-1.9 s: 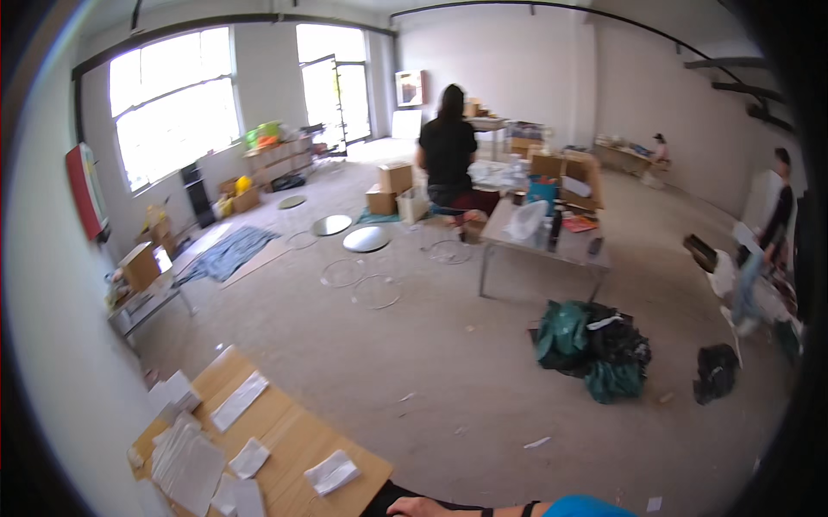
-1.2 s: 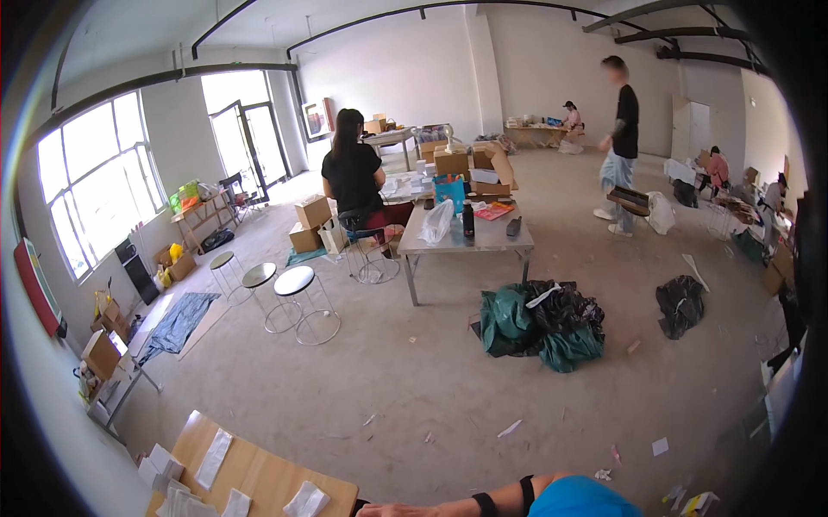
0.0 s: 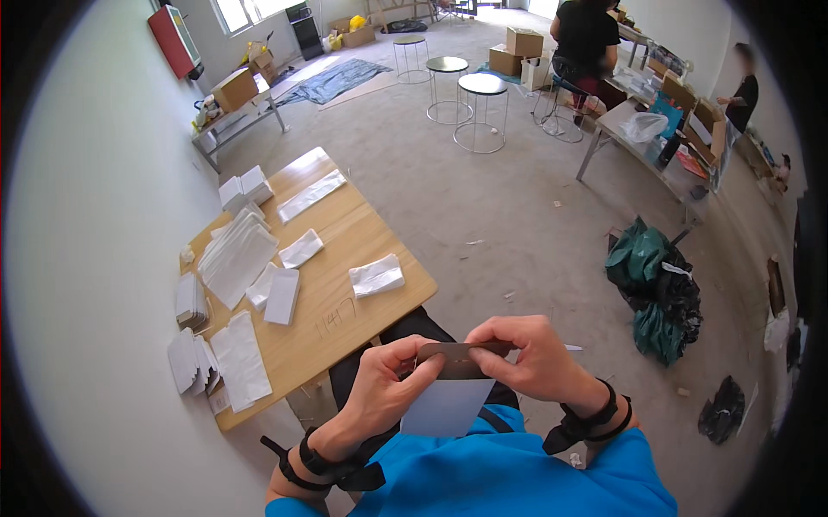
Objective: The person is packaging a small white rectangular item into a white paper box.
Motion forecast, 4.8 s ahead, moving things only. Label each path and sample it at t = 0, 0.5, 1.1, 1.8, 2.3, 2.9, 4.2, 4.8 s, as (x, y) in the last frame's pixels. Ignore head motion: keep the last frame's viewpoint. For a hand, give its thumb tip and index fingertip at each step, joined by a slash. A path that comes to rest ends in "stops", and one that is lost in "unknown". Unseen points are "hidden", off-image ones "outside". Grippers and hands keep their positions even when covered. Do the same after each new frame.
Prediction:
white paper box: (448, 396) (433, 365) (461, 368) (432, 361) (414, 357) (381, 355) (320, 364) (320, 364)
left hand: (441, 360)/(449, 353) (448, 360)/(459, 361) (457, 365)/(460, 361) (454, 365)/(459, 363) (427, 366)/(393, 320) (379, 367)/(357, 320) (377, 297)/(362, 300) (382, 286)/(375, 291)
right hand: (477, 354)/(471, 349) (477, 368)/(480, 363) (471, 382)/(476, 365) (457, 367)/(467, 364) (423, 339)/(430, 328) (394, 340)/(393, 340) (405, 284)/(415, 281) (404, 284)/(417, 280)

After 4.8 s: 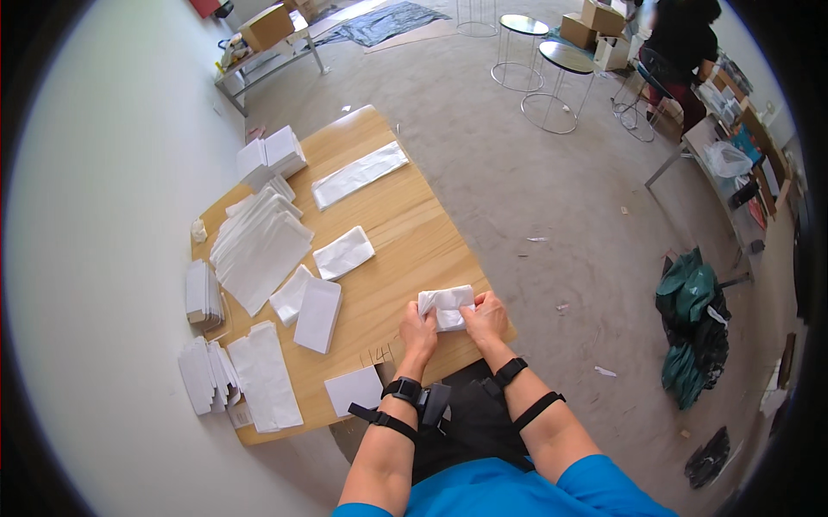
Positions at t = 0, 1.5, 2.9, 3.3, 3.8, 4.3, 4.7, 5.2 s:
white paper box: (354, 390) (363, 382) (384, 377) (382, 375) (381, 376) (381, 377) (383, 377) (396, 377)
folded bundle of white plastic bags: (446, 308) (472, 364) (441, 388) (441, 390) (435, 388) (435, 385) (433, 387) (440, 383)
left hand: (436, 306)/(425, 309) (364, 403)/(354, 363) (384, 396)/(388, 352) (417, 401)/(420, 376) (386, 404)/(385, 356) (377, 395)/(383, 353) (378, 394)/(385, 352) (389, 395)/(397, 353)
right hand: (461, 307)/(477, 302) (491, 361)/(484, 357) (455, 381)/(445, 380) (450, 386)/(441, 385) (446, 383)/(439, 383) (447, 385)/(445, 380) (453, 384)/(449, 382) (450, 377)/(449, 373)

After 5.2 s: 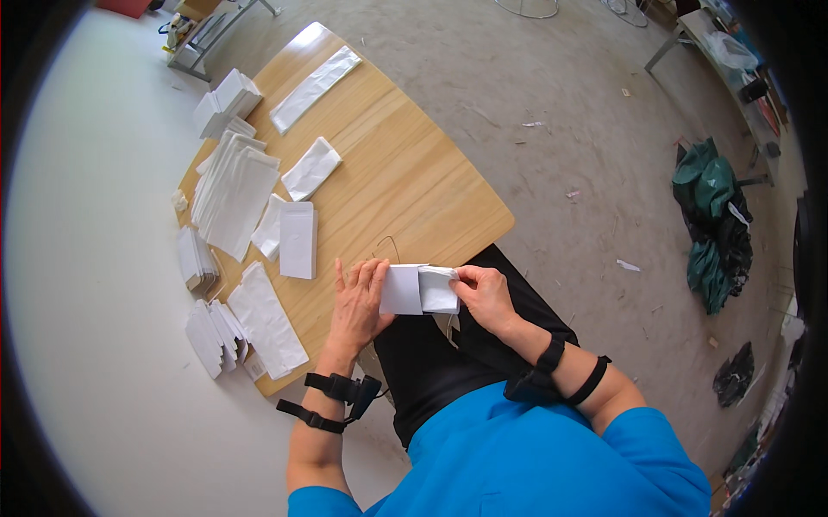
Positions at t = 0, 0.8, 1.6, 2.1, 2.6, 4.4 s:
white paper box: (392, 290) (407, 296) (408, 291) (388, 314) (436, 407) (434, 456)
folded bundle of white plastic bags: (435, 290) (444, 292) (441, 284) (413, 317) (460, 397) hidden
left hand: (389, 311)/(387, 263) (407, 321)/(400, 271) (408, 315)/(395, 267) (413, 327)/(365, 291) (437, 440)/(456, 391) (445, 487)/(487, 407)
right hand: (451, 281)/(450, 277) (447, 285)/(451, 277) (445, 280)/(445, 272) (433, 317)/(431, 306) (467, 395)/(457, 389) (455, 471)/(440, 466)

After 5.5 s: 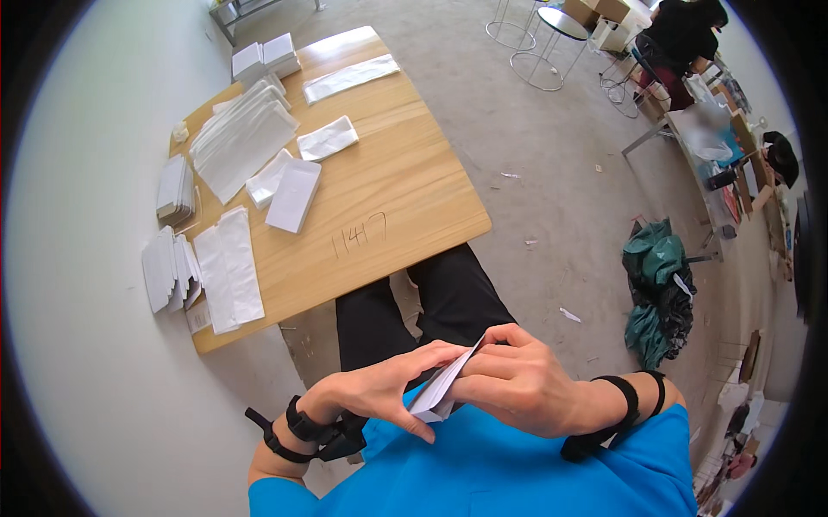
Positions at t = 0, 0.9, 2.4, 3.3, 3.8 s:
white paper box: (441, 388) (435, 401) (362, 290) (387, 341) (379, 344)
folded bundle of white plastic bags: hidden hidden (360, 277) (380, 314) (377, 321)
left hand: (430, 440)/(474, 352) (426, 452)/(475, 367) (364, 307)/(349, 274) (370, 319)/(371, 314) (370, 331)/(369, 319)
right hand: (469, 395)/(461, 392) (460, 421)/(440, 407) (378, 287)/(363, 267) (394, 334)/(369, 297) (396, 354)/(373, 305)

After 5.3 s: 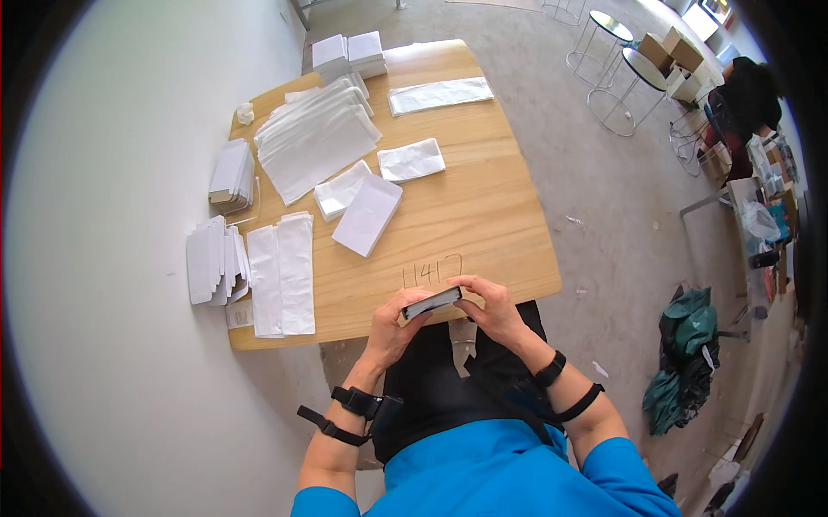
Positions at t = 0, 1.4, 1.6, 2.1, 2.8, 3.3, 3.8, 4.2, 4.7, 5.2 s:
white paper box: (432, 305) (452, 373) (466, 408) (479, 439) stops
folded bundle of white plastic bags: hidden (443, 340) (464, 375) (479, 411) (482, 414) hidden hidden hidden hidden hidden
left hand: (430, 316)/(430, 298) (447, 381)/(415, 324) (453, 414)/(430, 354) (459, 437)/(457, 414) (461, 405)/(467, 388) (467, 410)/(474, 408) (464, 426)/(473, 401) (457, 421)/(467, 397) (460, 426)/(475, 411) (457, 423)/(474, 409)
right hand: (460, 303)/(456, 280) (479, 378)/(494, 323) (490, 405)/(501, 360) (502, 431)/(507, 404) (502, 399)/(499, 389) (502, 413)/(505, 406) (502, 410)/(499, 402) (495, 418)/(492, 409) (500, 419)/(493, 414) (511, 418)/(499, 408)

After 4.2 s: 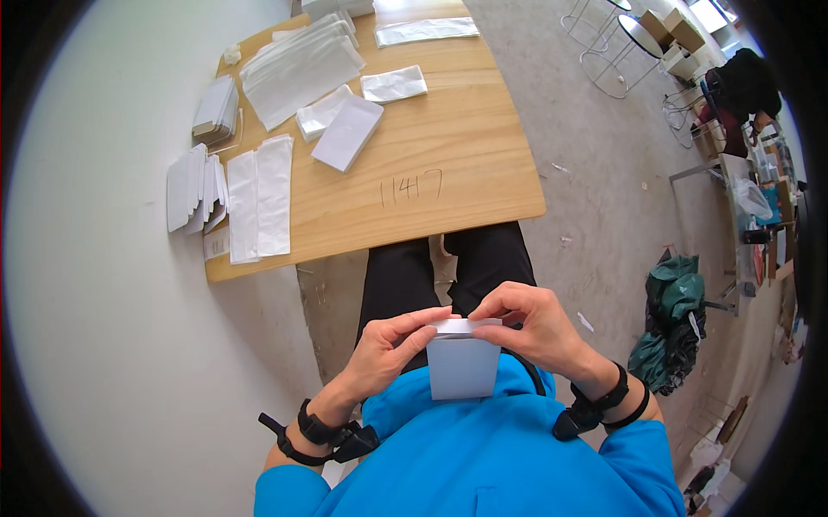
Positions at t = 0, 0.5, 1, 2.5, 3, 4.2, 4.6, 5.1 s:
white paper box: (463, 362) (462, 364) (463, 363) (458, 369) (454, 373) (408, 267) (474, 139) (474, 130)
left hand: (435, 334)/(446, 308) (438, 341)/(455, 323) (435, 337)/(454, 321) (445, 356)/(456, 341) (453, 365)/(468, 350) (371, 239)/(377, 224) (368, 177)/(329, 146) (367, 175)/(326, 143)
right hand: (478, 330)/(474, 320) (483, 332)/(475, 327) (495, 333)/(482, 321) (485, 355)/(481, 342) (478, 369)/(474, 352) (427, 279)/(409, 266) (460, 164)/(498, 138) (404, 105)/(408, 104)

